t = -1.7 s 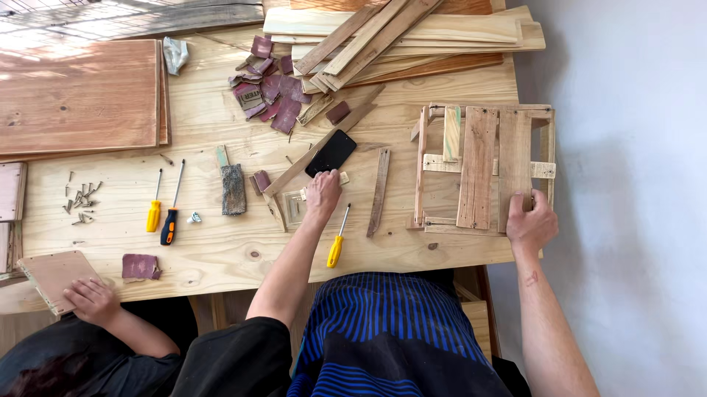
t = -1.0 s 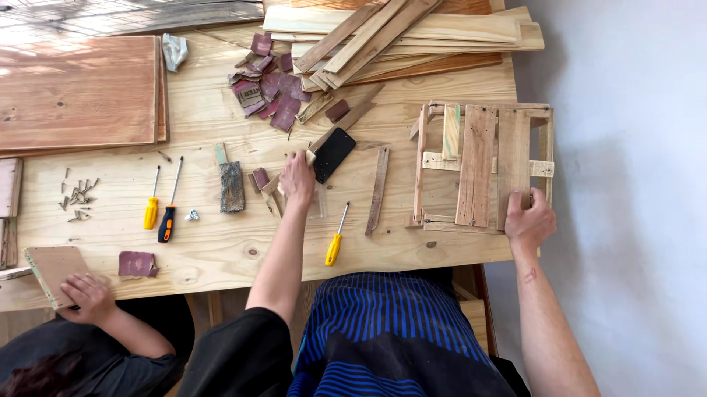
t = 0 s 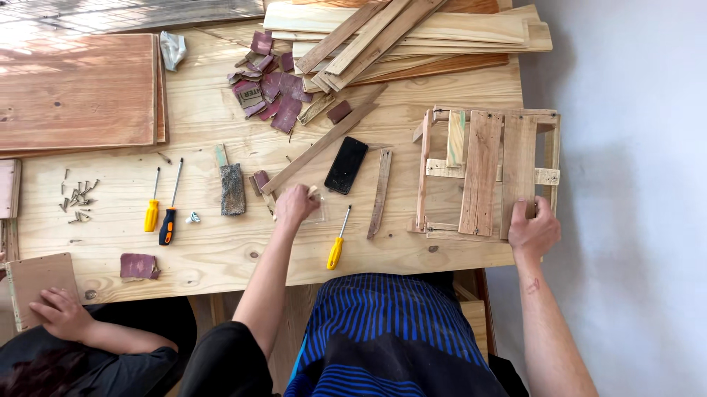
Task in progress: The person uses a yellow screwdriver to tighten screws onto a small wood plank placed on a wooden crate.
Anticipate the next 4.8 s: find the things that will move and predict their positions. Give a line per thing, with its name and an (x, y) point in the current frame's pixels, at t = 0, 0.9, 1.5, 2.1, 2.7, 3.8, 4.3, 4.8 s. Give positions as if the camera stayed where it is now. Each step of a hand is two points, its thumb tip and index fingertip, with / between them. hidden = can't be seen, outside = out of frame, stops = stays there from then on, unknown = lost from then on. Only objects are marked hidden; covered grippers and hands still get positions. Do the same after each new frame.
small wood plank with dark marks: (316, 108) (316, 108) (316, 108) (293, 112) (293, 135) (510, 158) (555, 153) (546, 144)
small pale wood block with green tint: (298, 201) (283, 150) hidden hidden (285, 133) (277, 145) stops
left hand: (315, 201)/(307, 201) (300, 147)/(289, 151) (299, 136)/(289, 128) (294, 131)/(284, 130) (287, 152)/(282, 149) (512, 175)/(496, 176) (554, 166)/(542, 154) (559, 172)/(542, 153)
right hand: (522, 203)/(527, 202) (523, 201)/(531, 200) (524, 199)/(531, 198) (523, 202)/(531, 201) (525, 197)/(534, 194) (545, 220)/(544, 204) (571, 157)/(559, 166) (537, 147)/(543, 160)

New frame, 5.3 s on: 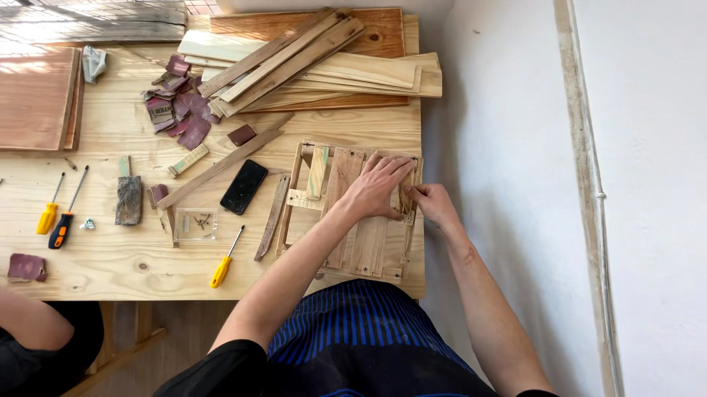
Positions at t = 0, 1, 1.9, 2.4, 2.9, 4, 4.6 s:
yellow screwdriver: (224, 264) (224, 264) (228, 265) (244, 283) (452, 295) (442, 228) (431, 212)
left hand: (401, 221)/(413, 164) (298, 258)/(304, 237) (172, 259)/(180, 254) (221, 205)/(230, 203) (400, 217)/(402, 214) stops
right hand: (410, 187)/(416, 204) (323, 251)/(315, 238) (200, 294)/(210, 283) (244, 297)/(237, 281) (446, 309)/(451, 300) (447, 239)/(450, 236) (435, 218)/(436, 212)

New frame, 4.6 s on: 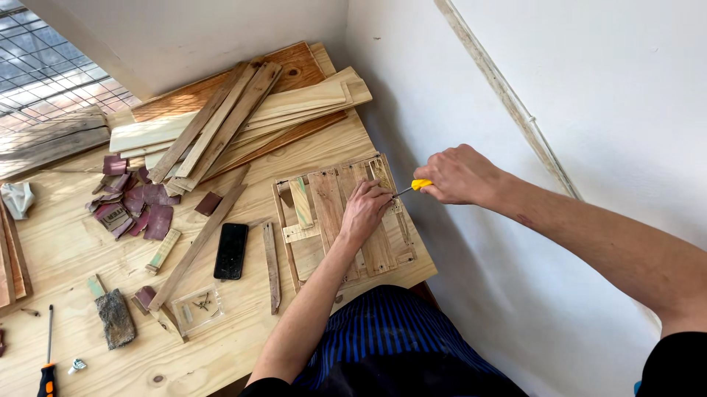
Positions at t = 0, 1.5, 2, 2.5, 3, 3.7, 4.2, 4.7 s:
yellow screwdriver: (418, 185) (405, 185) (403, 176) (405, 171) (405, 173) stops
left hand: (393, 202)/(393, 199) (392, 203)/(392, 199) (391, 201)/(389, 197) (392, 202)/(390, 199) (390, 201)/(390, 199) (390, 208)/(390, 199) (389, 208)/(388, 198) (392, 210)/(385, 178)
right hand: (425, 186)/(423, 182) (411, 185)/(407, 176) (410, 177)/(405, 168) stops

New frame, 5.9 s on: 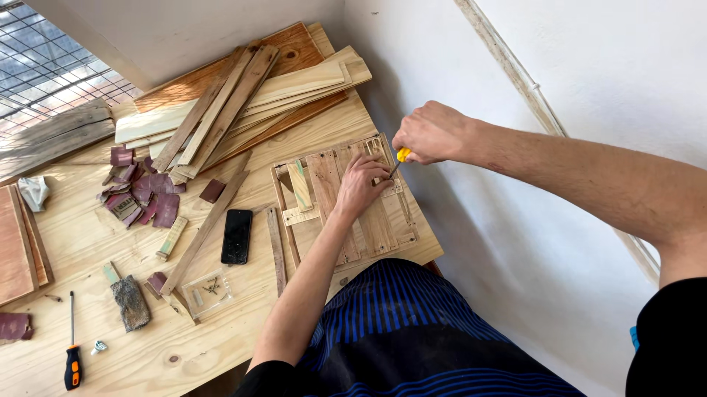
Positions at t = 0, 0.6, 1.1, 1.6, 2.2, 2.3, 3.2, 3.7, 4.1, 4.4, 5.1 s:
right hand: (409, 156)/(400, 149) (398, 162)/(393, 148) (399, 159)/(391, 147) (393, 158)/(416, 147) (408, 160)/(408, 147) (404, 159)/(413, 145) (400, 159)/(420, 149) (397, 155)/(412, 156) (413, 165)/(407, 159) (409, 164)/(406, 151) (415, 153)/(401, 154)

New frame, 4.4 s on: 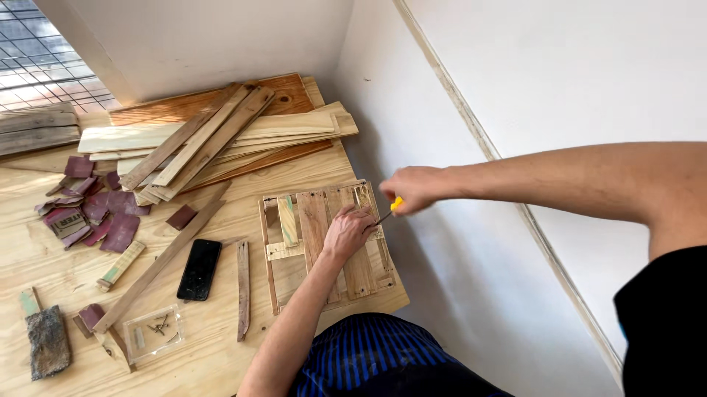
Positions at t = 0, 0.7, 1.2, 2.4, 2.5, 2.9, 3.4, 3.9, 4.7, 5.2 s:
yellow screwdriver: (395, 205) (390, 208) (396, 204) (389, 210) (384, 216) hidden hidden hidden (389, 213) (386, 210)
right hand: (397, 213)/(393, 200) (403, 203)/(390, 203) (397, 207)/(400, 201) (405, 207)/(388, 205) (404, 208)/(394, 210) (404, 205)/(389, 212) (407, 202)/(387, 211) (399, 214)/(390, 210) (400, 209)/(393, 209) (392, 210)/(384, 205)

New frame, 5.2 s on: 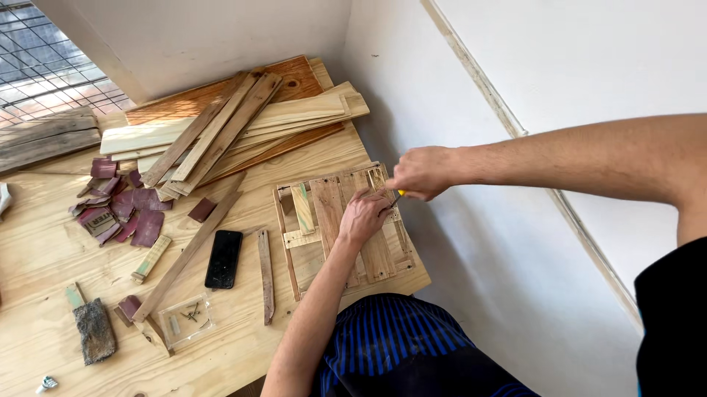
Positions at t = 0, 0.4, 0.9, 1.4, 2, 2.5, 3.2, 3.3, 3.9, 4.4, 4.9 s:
yellow screwdriver: (401, 193) (406, 191) (400, 189) (405, 188) (404, 194) (407, 189) (413, 205) (414, 205) (408, 198) (401, 188) (398, 176)
left hand: (390, 211)/(390, 210) (391, 212)/(390, 211) (391, 212)/(389, 211) (391, 211)/(390, 210) (391, 211)/(389, 210) (390, 213)/(389, 212) (392, 216)/(394, 195) (392, 219)/(396, 192) (392, 219)/(380, 169) stops
right hand: (407, 192)/(398, 187) (416, 190)/(409, 182) (403, 192)/(407, 179) (400, 181)/(419, 177) (412, 198)/(416, 184) (409, 192)/(415, 182) (418, 209)/(415, 198) (420, 210)/(416, 198) (414, 200)/(417, 192) (408, 192)/(406, 178) (392, 176)/(402, 167)

